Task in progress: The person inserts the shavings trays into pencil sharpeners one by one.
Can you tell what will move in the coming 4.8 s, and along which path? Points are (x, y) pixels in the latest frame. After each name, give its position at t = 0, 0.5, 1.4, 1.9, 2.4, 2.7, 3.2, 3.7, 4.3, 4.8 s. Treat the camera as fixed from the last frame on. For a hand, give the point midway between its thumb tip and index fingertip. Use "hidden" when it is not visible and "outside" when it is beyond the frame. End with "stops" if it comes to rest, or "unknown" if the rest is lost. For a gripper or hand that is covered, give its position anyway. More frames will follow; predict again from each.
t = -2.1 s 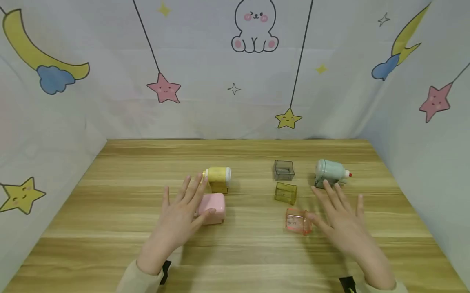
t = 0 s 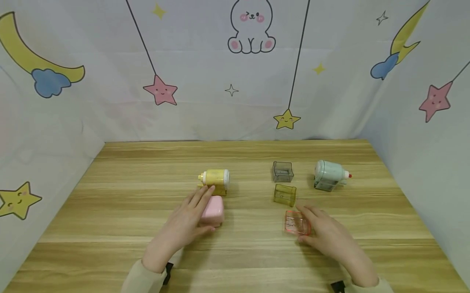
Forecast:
pink pencil sharpener: (210, 211) (210, 211) (211, 211) (214, 211) (220, 211) (223, 211) (225, 211) (228, 212) (232, 213) (235, 214)
clear pink shavings tray: (297, 223) (297, 223) (296, 222) (293, 221) (291, 221) (289, 220) (285, 220) (281, 219) (278, 219) (276, 219)
left hand: (211, 207) (210, 207) (210, 210) (213, 210) (218, 210) (221, 210) (223, 210) (226, 211) (230, 211) (233, 213)
right hand: (291, 221) (292, 222) (291, 223) (288, 221) (287, 220) (286, 221) (281, 220) (277, 219) (275, 218) (272, 218)

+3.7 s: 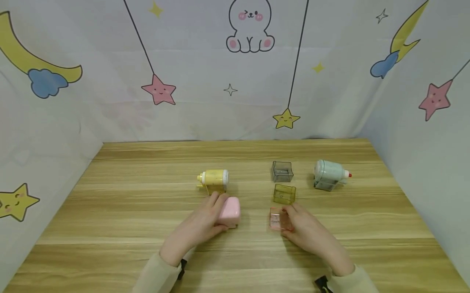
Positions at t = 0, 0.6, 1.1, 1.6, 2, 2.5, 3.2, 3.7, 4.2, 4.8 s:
pink pencil sharpener: (228, 212) (231, 213) (234, 214) (238, 215) (241, 217) (245, 217) (248, 218) (251, 219) stops
clear pink shavings tray: (281, 220) (278, 219) (275, 219) (273, 220) (272, 221) (272, 220) (271, 222) (268, 223) stops
left hand: (225, 211) (229, 212) (232, 214) (235, 215) (237, 215) (241, 216) (245, 218) (247, 217) stops
right hand: (277, 219) (274, 218) (271, 218) (269, 219) (268, 219) (267, 219) (266, 220) (263, 222) (260, 222) (258, 223)

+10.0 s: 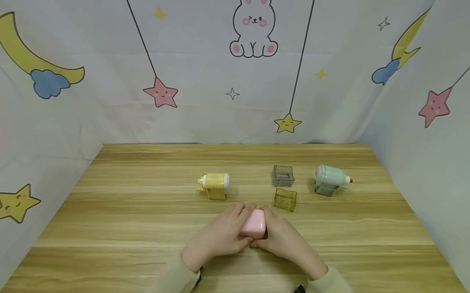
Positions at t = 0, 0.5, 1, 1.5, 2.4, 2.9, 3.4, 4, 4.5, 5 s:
left hand: (250, 220) (250, 221) (252, 220) (253, 214) (228, 190) (224, 188) unknown
right hand: (250, 227) (250, 223) (254, 220) (260, 214) (266, 206) (270, 203) (273, 202) (274, 202) (278, 200) (282, 198)

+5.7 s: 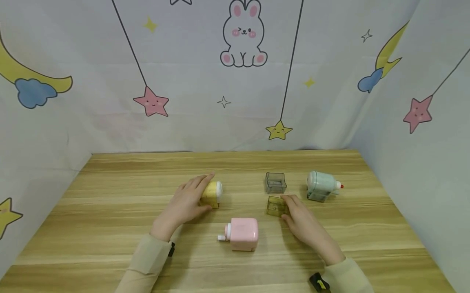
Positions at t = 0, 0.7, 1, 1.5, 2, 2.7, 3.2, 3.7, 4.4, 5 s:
yellow pencil sharpener: (209, 194) (210, 193) (210, 193) (213, 194) (216, 194) (221, 195) (223, 195) (226, 194) (228, 194) (231, 194)
clear yellow shavings tray: (278, 207) (275, 206) (274, 205) (271, 205) (269, 205) (268, 205) (265, 204) (263, 203) (260, 202) (258, 202)
right hand: (277, 203) (274, 203) (273, 204) (270, 204) (269, 204) (267, 203) (265, 202) (262, 202) (258, 201) (256, 201)

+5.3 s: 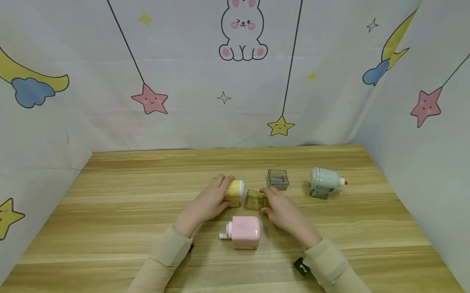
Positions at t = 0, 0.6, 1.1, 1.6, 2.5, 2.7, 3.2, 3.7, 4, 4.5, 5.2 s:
clear yellow shavings tray: (257, 200) (254, 200) (253, 200) (252, 199) (250, 197) stops
right hand: (256, 199) (254, 198) (252, 197) (251, 197) (246, 195) (246, 195) (244, 195) (243, 194) stops

